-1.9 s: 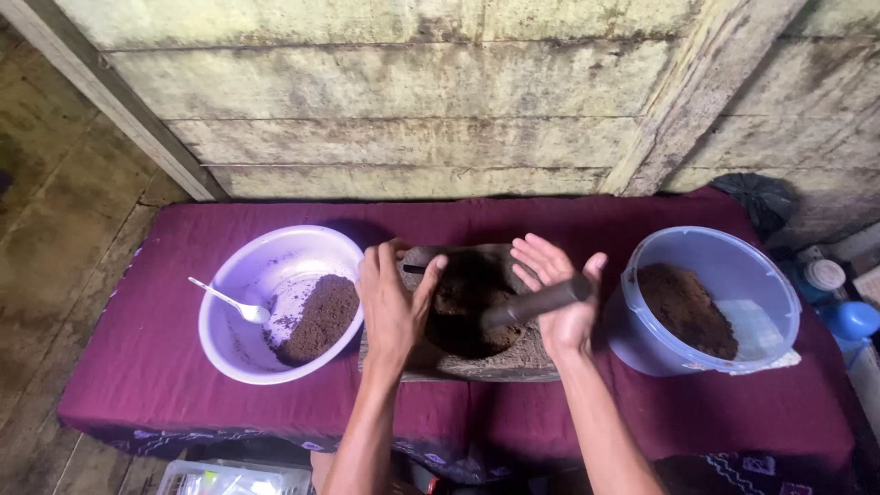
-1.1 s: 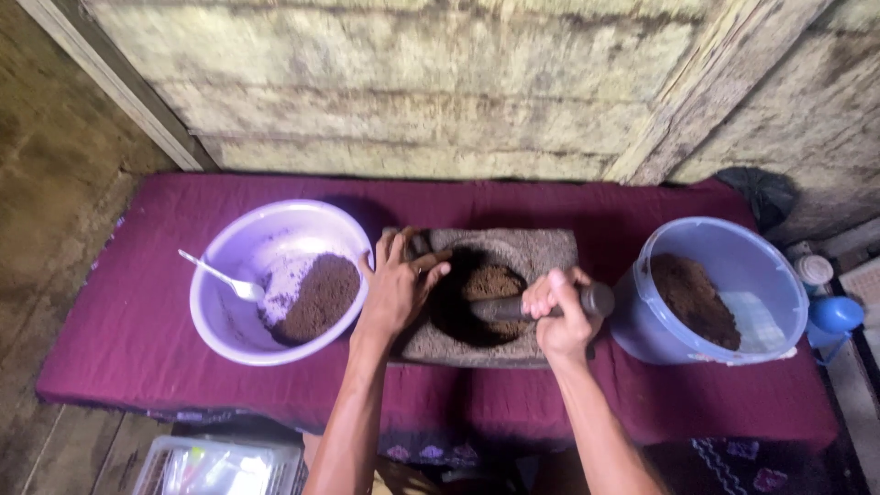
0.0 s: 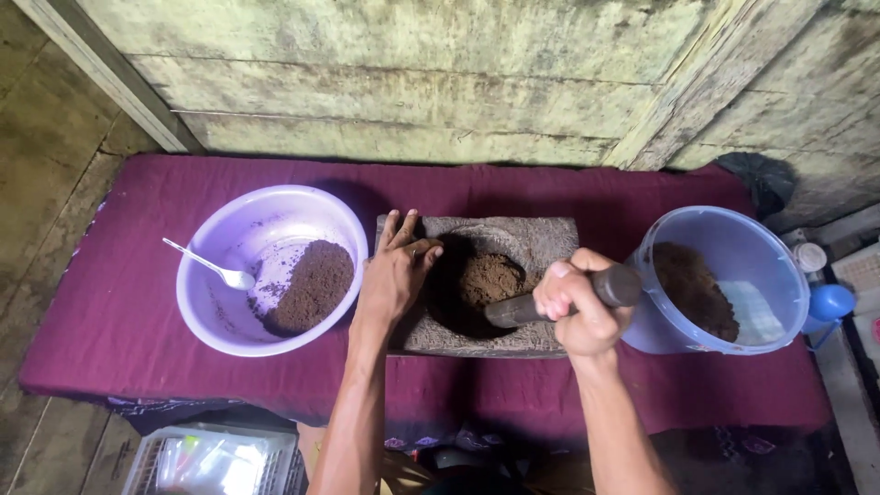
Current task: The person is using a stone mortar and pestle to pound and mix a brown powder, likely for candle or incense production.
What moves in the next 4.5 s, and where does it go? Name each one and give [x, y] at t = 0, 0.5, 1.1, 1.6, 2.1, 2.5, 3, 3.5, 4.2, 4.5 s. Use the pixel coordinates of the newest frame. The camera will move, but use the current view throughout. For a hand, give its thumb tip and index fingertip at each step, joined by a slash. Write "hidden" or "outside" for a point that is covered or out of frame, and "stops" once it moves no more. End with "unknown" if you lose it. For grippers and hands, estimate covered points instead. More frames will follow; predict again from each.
dark stone pestle: [567, 298] [562, 307] [566, 327] [541, 326] [541, 330] [539, 332] [546, 337] [552, 334] [597, 326] [629, 304]
right hand: [555, 276]/[567, 305] [544, 279]/[556, 318] [547, 310]/[573, 337] [518, 309]/[530, 342] [522, 310]/[539, 343] [519, 312]/[534, 346] [530, 324]/[540, 354] [540, 318]/[547, 347] [615, 309]/[623, 341] [638, 280]/[648, 315]

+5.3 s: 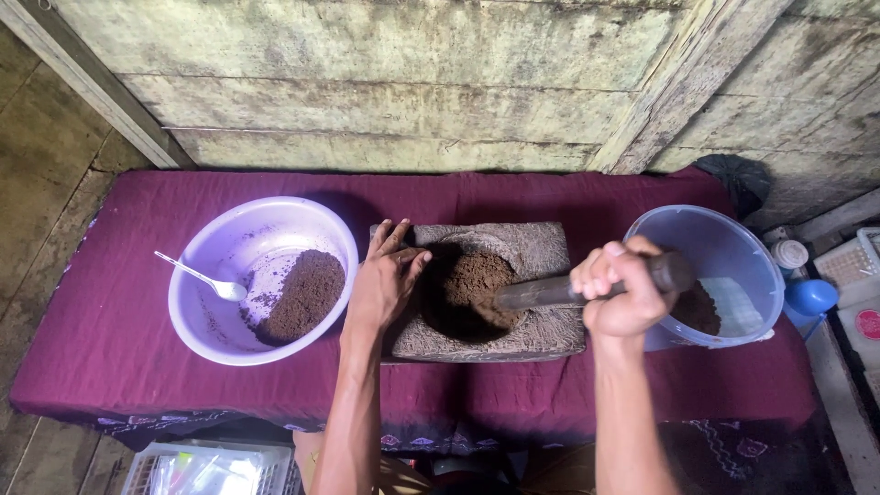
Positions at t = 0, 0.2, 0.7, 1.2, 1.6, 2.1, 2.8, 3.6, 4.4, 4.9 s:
dark stone pestle: [597, 286] [568, 302] [558, 298] [545, 313] [527, 326] [526, 327] [558, 327] [537, 326] [533, 320] [532, 328]
right hand: [611, 252]/[615, 283] [577, 273]/[584, 303] [559, 268]/[569, 299] [528, 303]/[544, 331] [494, 316]/[513, 349] [497, 310]/[513, 344] [542, 310]/[557, 348] [503, 309]/[513, 341] [509, 301]/[519, 337] [508, 312]/[520, 342]

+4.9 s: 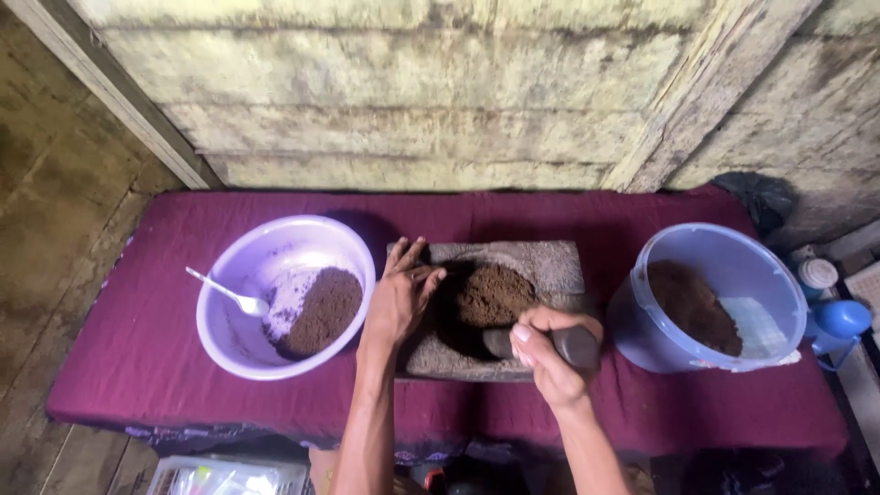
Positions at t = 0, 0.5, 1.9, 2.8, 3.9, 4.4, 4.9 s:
dark stone pestle: [543, 345] [542, 337] [524, 342] [558, 337] [543, 325] [524, 325] [517, 328]
left hand: [443, 273]/[444, 272] [437, 267]/[440, 265] [440, 228]/[435, 248] [448, 239]/[441, 243] [446, 238]/[445, 237] [448, 236]/[443, 233] [445, 244]/[442, 246]
right hand: [519, 329]/[532, 359] [520, 318]/[532, 351] [496, 331]/[515, 360] [542, 321]/[552, 353] [531, 309]/[544, 339] [501, 308]/[514, 338] [492, 314]/[503, 342]

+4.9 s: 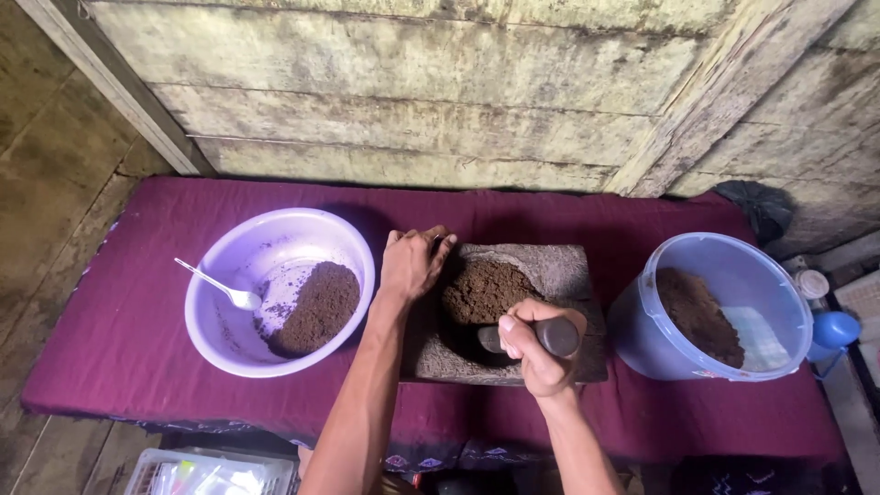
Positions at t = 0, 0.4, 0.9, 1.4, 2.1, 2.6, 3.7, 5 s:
dark stone pestle: [531, 338] [530, 338] [535, 337] [539, 339] [552, 359] [565, 362] [542, 341] [556, 363]
right hand: [504, 323]/[515, 352] [505, 321]/[515, 348] [514, 323]/[524, 350] [514, 321]/[525, 349] [532, 348]/[544, 377] [570, 358]/[579, 385] [524, 329]/[528, 332] [542, 354]/[550, 385]

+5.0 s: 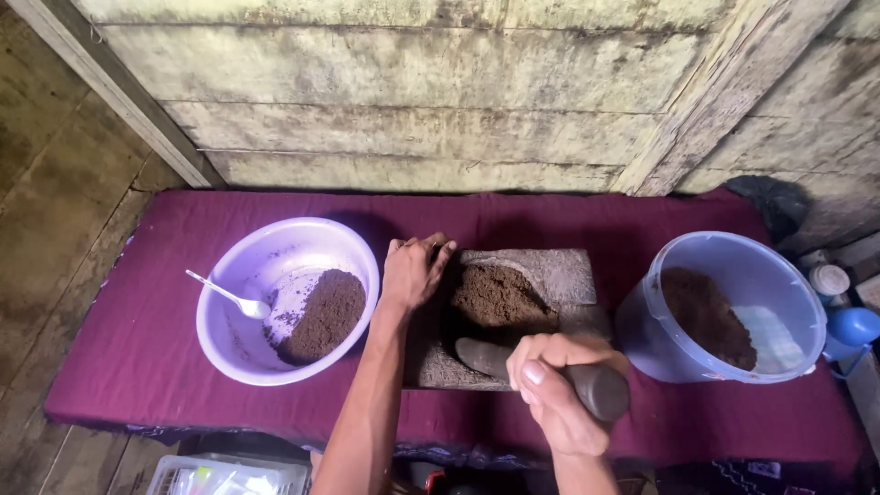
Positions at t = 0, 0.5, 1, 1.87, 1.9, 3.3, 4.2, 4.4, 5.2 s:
dark stone pestle: [545, 374] [544, 369] [544, 369] [522, 364] [520, 367] [546, 354] [540, 354] [526, 337] [545, 359]
right hand: [530, 366]/[540, 396] [533, 363]/[548, 388] [536, 369]/[549, 389] [487, 349]/[508, 380] [488, 359]/[508, 385] [545, 343]/[552, 369] [521, 345]/[537, 375] [502, 327]/[514, 352] [532, 353]/[541, 373]

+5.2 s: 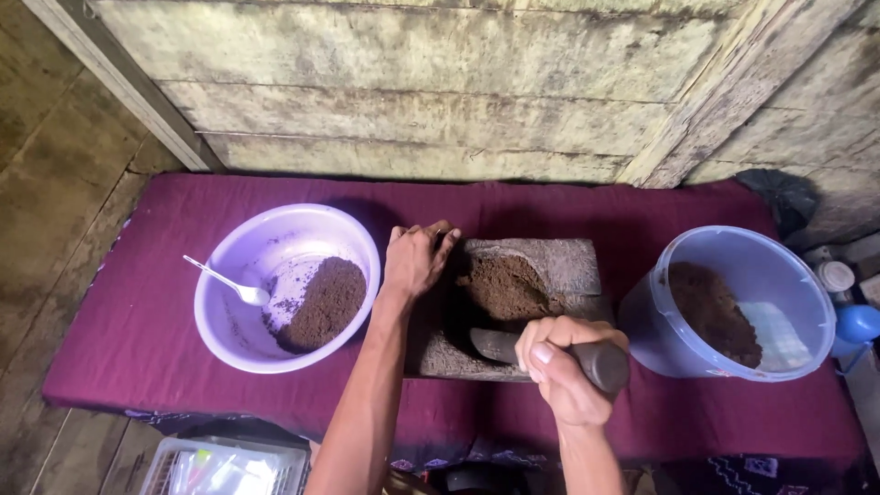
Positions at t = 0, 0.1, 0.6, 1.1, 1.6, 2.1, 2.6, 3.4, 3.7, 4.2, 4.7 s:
dark stone pestle: [553, 356] [542, 342] [534, 341] [534, 332] [530, 340] [516, 326] [517, 320] [532, 337] [528, 308] [525, 317] [541, 317]
right hand: [540, 350]/[548, 370] [527, 333]/[529, 343] [520, 335]/[529, 357] [516, 320]/[527, 346] [507, 329]/[518, 355] [489, 312]/[502, 341] [492, 307]/[500, 333] [514, 325]/[527, 354] [506, 287]/[516, 317] [503, 303]/[508, 327] [530, 303]/[535, 327]

